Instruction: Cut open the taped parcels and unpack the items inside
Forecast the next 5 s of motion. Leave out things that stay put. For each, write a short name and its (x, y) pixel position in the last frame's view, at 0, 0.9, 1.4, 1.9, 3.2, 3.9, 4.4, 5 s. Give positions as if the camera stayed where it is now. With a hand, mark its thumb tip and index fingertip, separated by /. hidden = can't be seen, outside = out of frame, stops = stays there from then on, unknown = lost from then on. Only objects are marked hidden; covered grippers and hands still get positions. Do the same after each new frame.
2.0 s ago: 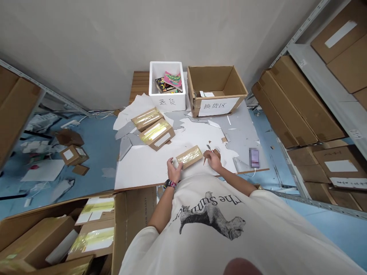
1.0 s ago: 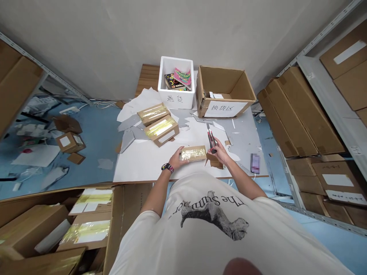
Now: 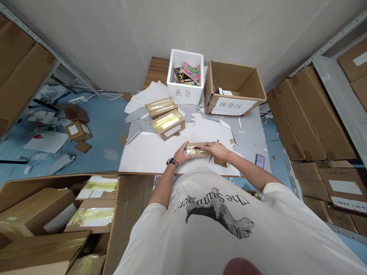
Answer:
red and black utility knife: (205, 146) (222, 147) (225, 149) (228, 150) (223, 158) (221, 159) (231, 159) (220, 162)
left hand: (194, 157)/(189, 142) (194, 157)/(190, 143) (194, 157)/(190, 143) (194, 156)/(190, 142) (204, 158)/(207, 153) (205, 159)/(208, 154) (204, 151)/(207, 145) (205, 151)/(208, 145)
right hand: (211, 150)/(199, 146) (228, 150)/(217, 146) (233, 152)/(222, 147) (238, 153)/(224, 148) (226, 160)/(222, 156) (223, 160)/(219, 157) (232, 162)/(230, 158) (222, 165)/(219, 158)

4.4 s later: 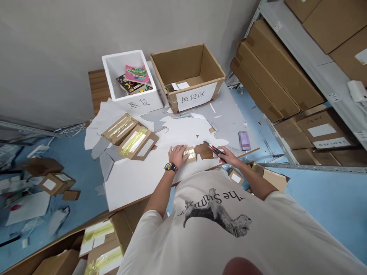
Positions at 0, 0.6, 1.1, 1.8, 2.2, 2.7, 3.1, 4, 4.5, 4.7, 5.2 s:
red and black utility knife: (216, 150) (206, 158) (203, 157) (202, 157) (201, 155) (203, 154) (202, 152) (194, 153) (165, 165) (165, 167) (167, 164)
left hand: (187, 154)/(188, 146) (188, 154)/(190, 146) (188, 152)/(189, 146) (191, 152)/(192, 147) (191, 151)/(192, 147) (192, 151)/(192, 147) (191, 151)/(192, 147) (170, 163)/(170, 158) (167, 167)/(170, 162) (163, 170)/(166, 165) (166, 168)/(166, 161)
right hand: (217, 154)/(215, 149) (210, 161)/(205, 154) (205, 162)/(201, 153) (204, 163)/(201, 154) (204, 161)/(200, 153) (208, 158)/(203, 151) (207, 157)/(202, 150) (196, 156)/(192, 150) (181, 161)/(175, 157) (184, 153)/(179, 148) (183, 152)/(179, 149)

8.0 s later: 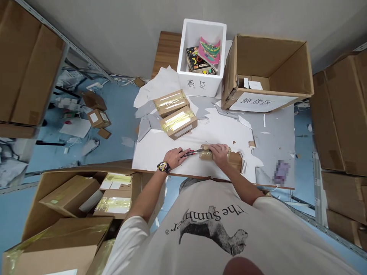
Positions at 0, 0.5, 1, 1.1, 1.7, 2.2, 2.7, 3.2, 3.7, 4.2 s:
red and black utility knife: (187, 153) (189, 154) (188, 155) (188, 155) (188, 153) (191, 157) (193, 158) (191, 161) (193, 165) (191, 166)
left hand: (188, 156)/(190, 149) (188, 157)/(190, 150) (187, 155)/(189, 155) (187, 155)/(188, 157) (187, 152)/(187, 156) (190, 156)/(190, 157) (192, 157)/(190, 160) (191, 160)/(187, 166) (191, 164)/(190, 171) (192, 167)/(191, 161)
right hand: (215, 149)/(209, 148) (208, 155)/(209, 147) (207, 158)/(209, 156) (208, 159)/(209, 156) (207, 161)/(209, 157) (206, 161)/(209, 159) (207, 161)/(209, 160) (207, 160)/(209, 161) (209, 157)/(209, 157) (209, 156)/(205, 143)

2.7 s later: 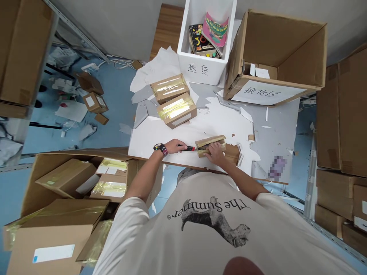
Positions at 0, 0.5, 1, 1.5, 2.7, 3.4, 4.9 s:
red and black utility knife: (189, 149) (187, 152) (188, 156) (187, 157) (178, 147) (178, 147) (214, 143)
left hand: (188, 148)/(186, 151) (187, 150)/(182, 156) (186, 154)/(185, 162) (188, 158)/(187, 152) (200, 144)/(197, 146) (190, 148)/(191, 140) (204, 152)/(207, 135)
right hand: (203, 152)/(205, 152) (203, 152)/(205, 153) (205, 149)/(205, 148) (205, 148)/(202, 135) (221, 142)/(221, 142) (233, 150)/(228, 149) (221, 151)/(212, 143)

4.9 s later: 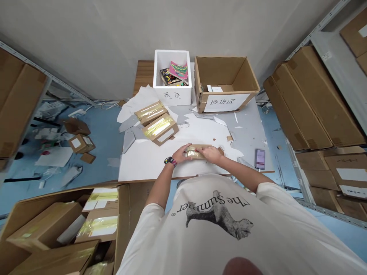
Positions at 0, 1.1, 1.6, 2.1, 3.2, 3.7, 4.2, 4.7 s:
red and black utility knife: (200, 150) (200, 151) (202, 151) (217, 150) (220, 151) (216, 151) (212, 154) (211, 152)
left hand: (192, 159)/(191, 144) (192, 159)/(191, 144) (193, 160)/(191, 144) (193, 159)/(191, 144) (191, 159)/(191, 144) (202, 151)/(202, 145) (203, 149)/(203, 144) (202, 147)/(202, 143)
right hand: (205, 153)/(197, 149) (204, 152)/(196, 150) (206, 155)/(199, 152) (223, 155)/(217, 152) (225, 154)/(218, 150) (222, 157)/(216, 151) (220, 159)/(213, 150) (219, 157)/(212, 148)

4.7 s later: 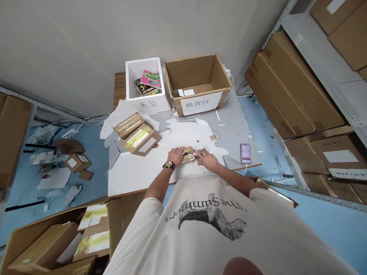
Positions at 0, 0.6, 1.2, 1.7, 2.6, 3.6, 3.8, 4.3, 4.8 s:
red and black utility knife: (197, 155) (197, 157) (205, 155) (206, 154) (211, 156) (207, 152) (205, 152) (206, 152) (212, 144)
left hand: (185, 152)/(186, 147) (187, 153)/(189, 148) (187, 154)/(189, 149) (187, 161)/(187, 156) (186, 160)/(187, 154) (189, 163)/(189, 155) (189, 163)/(189, 156) (187, 156)/(187, 151) (192, 158)/(190, 152)
right hand: (203, 160)/(196, 152) (200, 161)/(196, 153) (209, 158)/(203, 151) (208, 157)/(206, 159) (232, 153)/(234, 149) (209, 154)/(204, 150) (206, 154)/(202, 153) (208, 152)/(205, 152) (213, 149)/(211, 144)

